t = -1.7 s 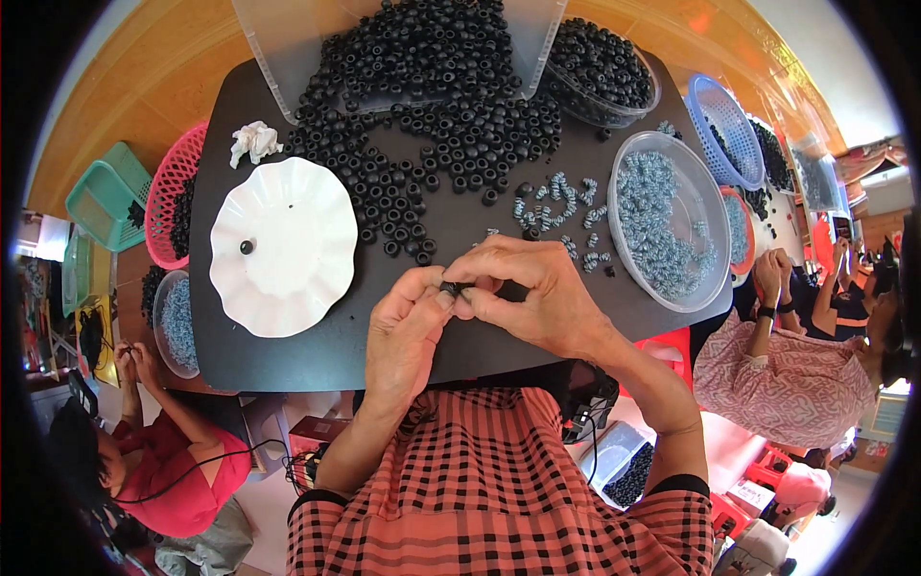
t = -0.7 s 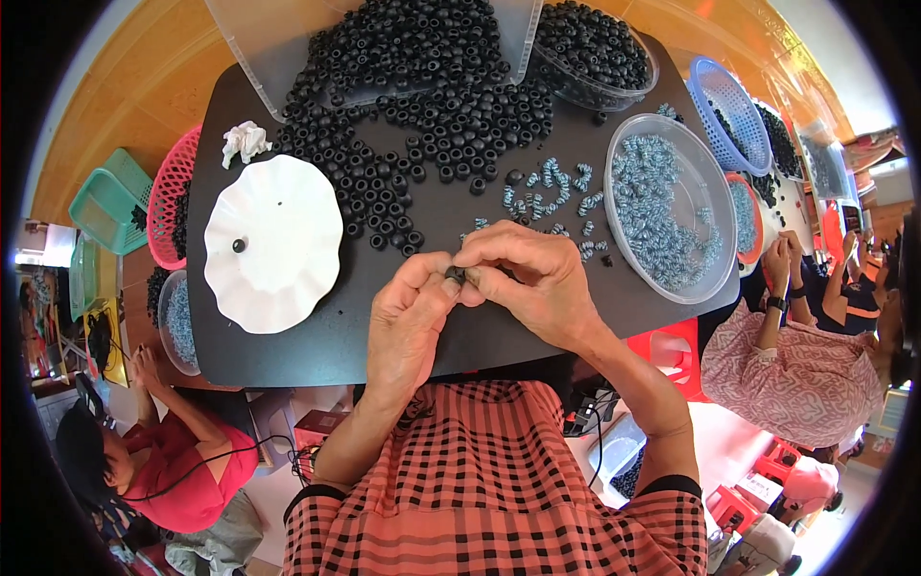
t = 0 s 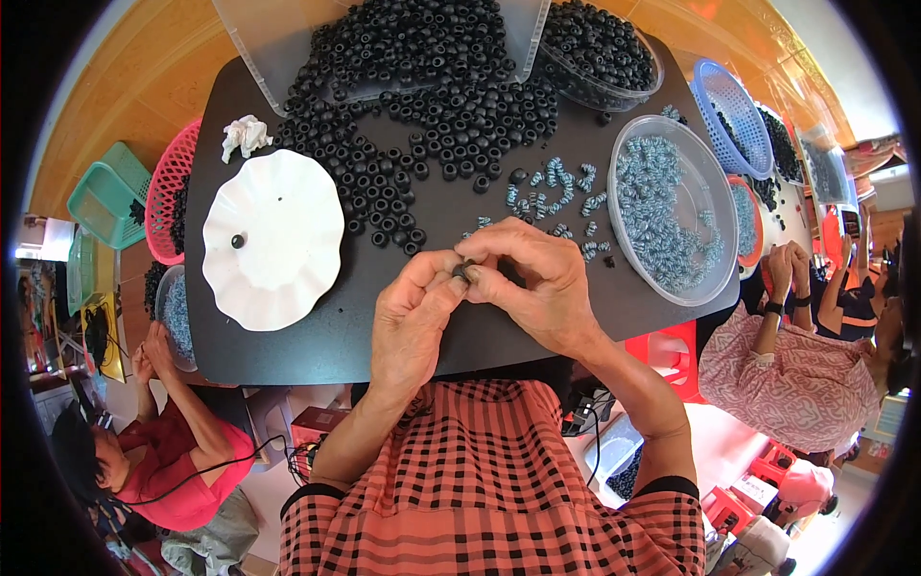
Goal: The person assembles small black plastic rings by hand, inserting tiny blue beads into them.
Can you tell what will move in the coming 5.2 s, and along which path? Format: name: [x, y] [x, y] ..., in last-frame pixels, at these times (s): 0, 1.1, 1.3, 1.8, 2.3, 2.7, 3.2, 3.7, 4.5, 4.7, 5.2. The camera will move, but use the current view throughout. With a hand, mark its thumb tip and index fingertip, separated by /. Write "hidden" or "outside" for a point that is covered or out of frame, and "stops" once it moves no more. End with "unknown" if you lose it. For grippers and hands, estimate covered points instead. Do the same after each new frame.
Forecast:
small black plastic ring: [460, 269] [462, 276] [462, 277] [518, 208] hidden hidden hidden hidden hidden hidden hidden
small black plastic ring: hidden hidden hidden hidden hidden hidden hidden [398, 176] [454, 294] [464, 309] [447, 292]
left hand: [457, 278]/[467, 259] [451, 280]/[464, 267] [442, 280]/[461, 270] [413, 285]/[433, 272] [431, 284]/[453, 278] [446, 297]/[468, 291] [451, 304]/[471, 294] [425, 284]/[445, 274] [434, 291]/[461, 282] [445, 305]/[469, 301] [430, 293]/[457, 287]
right hand: [474, 276]/[462, 255] [460, 285]/[457, 253] [461, 282]/[455, 251] [521, 210]/[517, 189] [506, 73]/[498, 56] [419, 101]/[401, 94] [396, 116]/[385, 103] [414, 190]/[386, 157] [464, 308]/[454, 281] [474, 318]/[461, 300] [489, 221]/[481, 210]

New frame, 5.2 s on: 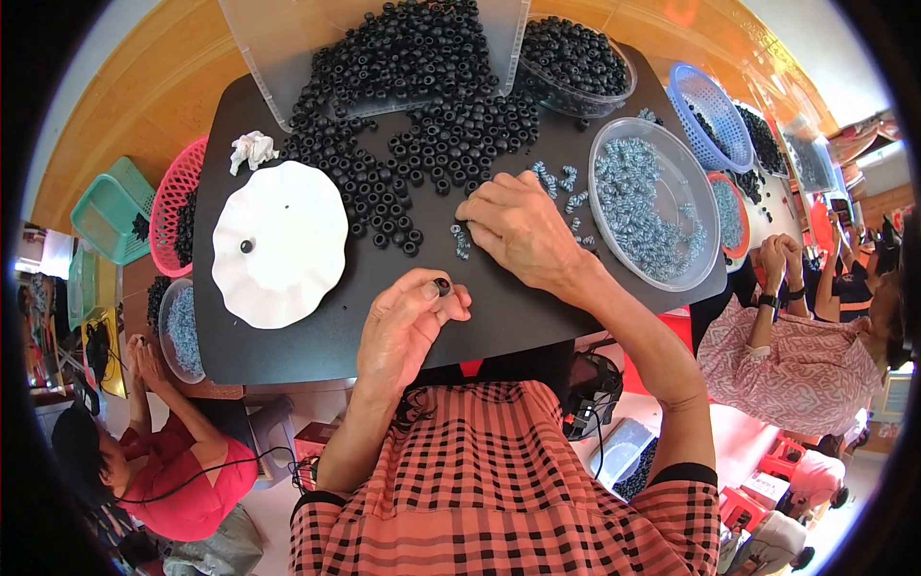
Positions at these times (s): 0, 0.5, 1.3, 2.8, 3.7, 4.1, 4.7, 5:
small black plastic ring: [442, 287] [443, 285] [435, 276] [431, 292] [436, 295] [423, 285] [432, 269] [442, 266]
right hand: [479, 222]/[470, 212] [456, 217]/[446, 207] [456, 273]/[439, 263] [429, 242]/[422, 232] [434, 148]/[428, 137] [445, 248]/[436, 236] [456, 256]/[454, 251] [464, 257]/[455, 254]

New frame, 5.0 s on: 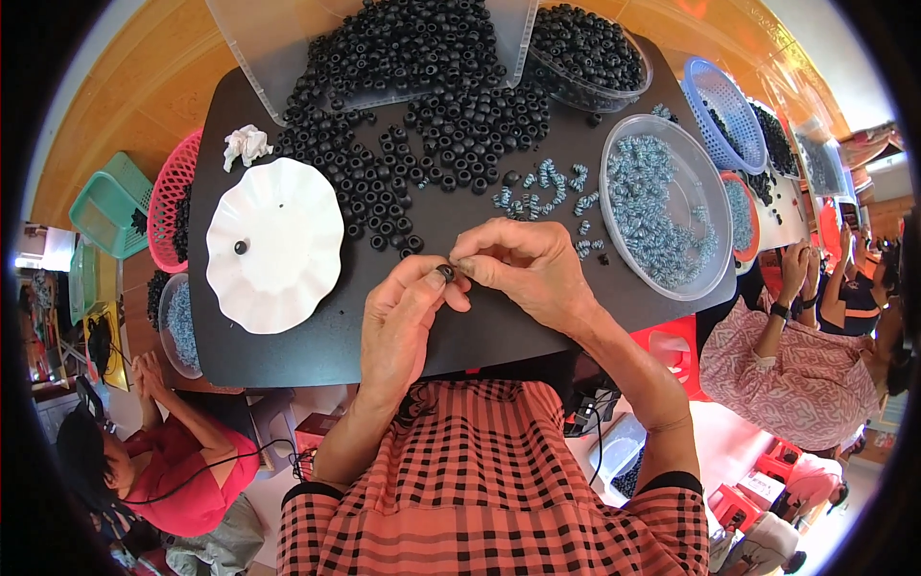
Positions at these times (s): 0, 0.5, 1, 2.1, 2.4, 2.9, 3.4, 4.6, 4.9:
small black plastic ring: [445, 271] [446, 273] [448, 278] [455, 282] [455, 284] [459, 284] [465, 277] [458, 275] [457, 268]
left hand: [431, 275]/[456, 268] [434, 278]/[458, 271] [428, 278]/[458, 272] [431, 277]/[458, 273] [428, 276]/[452, 278] [440, 290]/[473, 275] [452, 286]/[468, 260] [455, 287]/[450, 259] [449, 278]/[459, 254]
right hand: [467, 262]/[458, 259] [472, 269]/[454, 259] [468, 278]/[452, 264] [456, 287]/[446, 258] [455, 291]/[446, 260] [458, 296]/[443, 262] [462, 290]/[450, 254] [471, 275]/[458, 257] [469, 278]/[457, 247]

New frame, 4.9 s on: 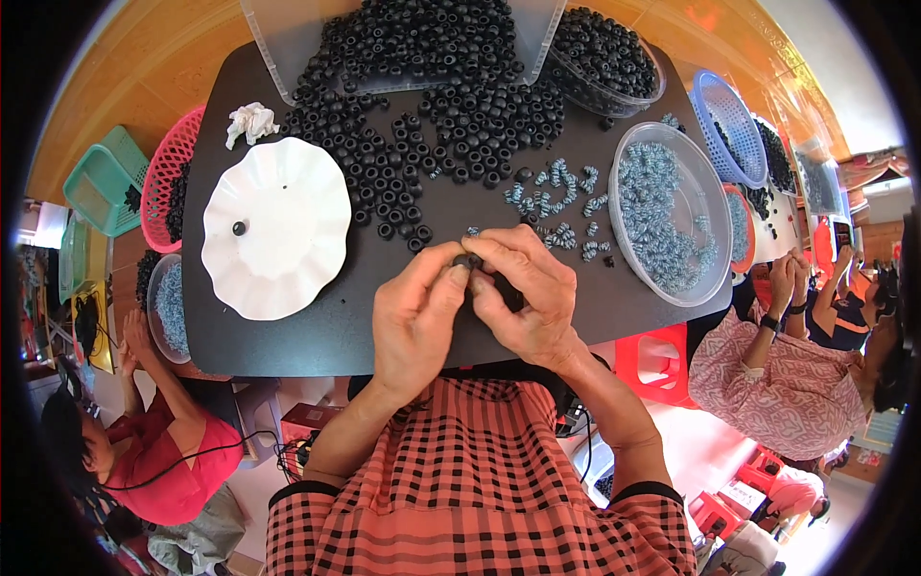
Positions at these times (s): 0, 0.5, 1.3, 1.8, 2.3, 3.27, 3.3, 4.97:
small black plastic ring: [466, 262] [470, 267] [472, 262] [632, 42] hidden hidden hidden hidden
left hand: [458, 272]/[469, 248] [452, 267]/[478, 253] [427, 257]/[462, 259] [425, 255]/[461, 263] [437, 267]/[469, 275] [427, 279]/[457, 281] [427, 279]/[458, 281] [425, 257]/[445, 246]
right hand: [477, 273]/[469, 240] [474, 273]/[472, 242] [465, 272]/[467, 240] [622, 57]/[626, 46] [505, 91]/[491, 81] [452, 111]/[448, 108] [446, 110]/[442, 106] [457, 199]/[453, 177]

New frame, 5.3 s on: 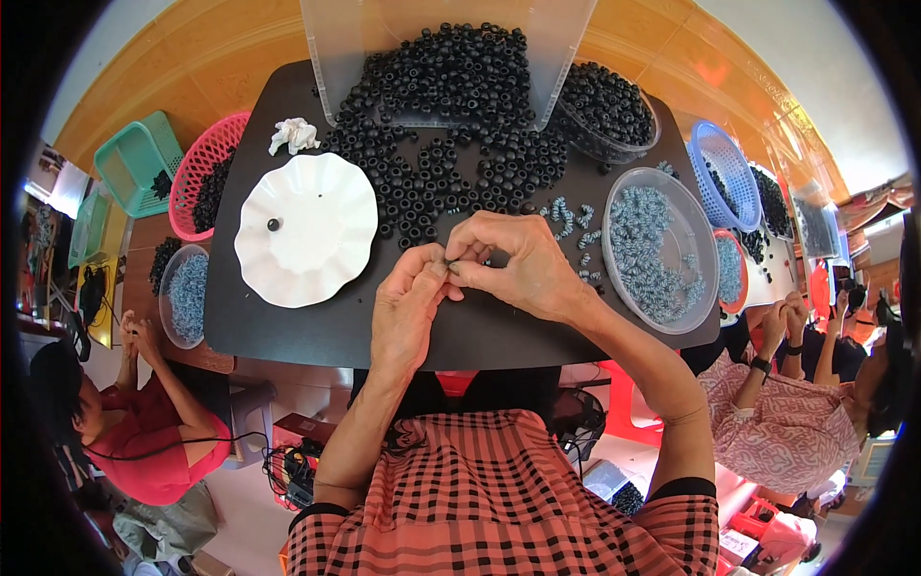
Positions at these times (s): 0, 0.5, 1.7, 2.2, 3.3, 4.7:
small black plastic ring: [448, 265] [452, 269] [460, 278] [469, 287] [463, 287] [467, 295]
left hand: [436, 262]/[450, 250] [452, 279]/[450, 259] [461, 288]/[462, 267] [467, 298]/[469, 277] [461, 295]/[469, 284] [467, 302]/[474, 293]
right hand: [460, 269]/[459, 256] [471, 271]/[469, 260] [478, 281]/[477, 272] [487, 286]/[486, 284] [526, 259]/[524, 249] [470, 142]/[451, 131]

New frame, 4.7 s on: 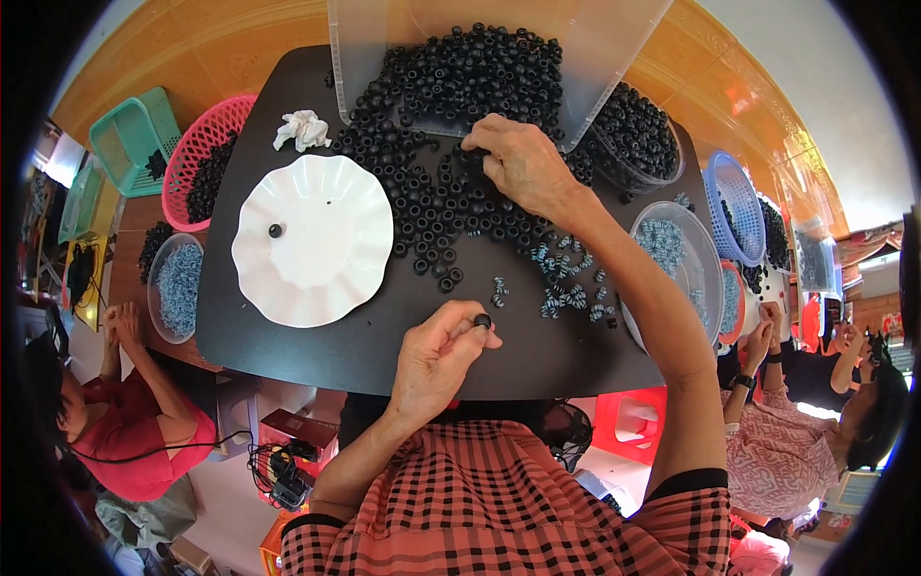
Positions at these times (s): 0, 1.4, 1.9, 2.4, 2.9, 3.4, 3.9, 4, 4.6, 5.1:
small black plastic ring: [482, 321] hidden [499, 270] [500, 279] [501, 278] [492, 277] [491, 276] [493, 276] [504, 283] [489, 268]
left hand: [481, 329]/[489, 320] [476, 280]/[487, 252] [496, 291]/[502, 253] [494, 293]/[503, 262] [494, 293]/[502, 264] [490, 288]/[494, 272] [489, 281]/[494, 270] [492, 284]/[496, 273] [497, 293]/[507, 272] [478, 276]/[487, 258]
right hand: [494, 154]/[474, 141] [516, 266]/[511, 252] [511, 272]/[507, 257] [506, 276]/[503, 261] [514, 274]/[507, 268] [508, 283]/[505, 274] [507, 283]/[505, 278] [507, 284]/[508, 279] [527, 262]/[529, 257] [535, 199]/[533, 187]

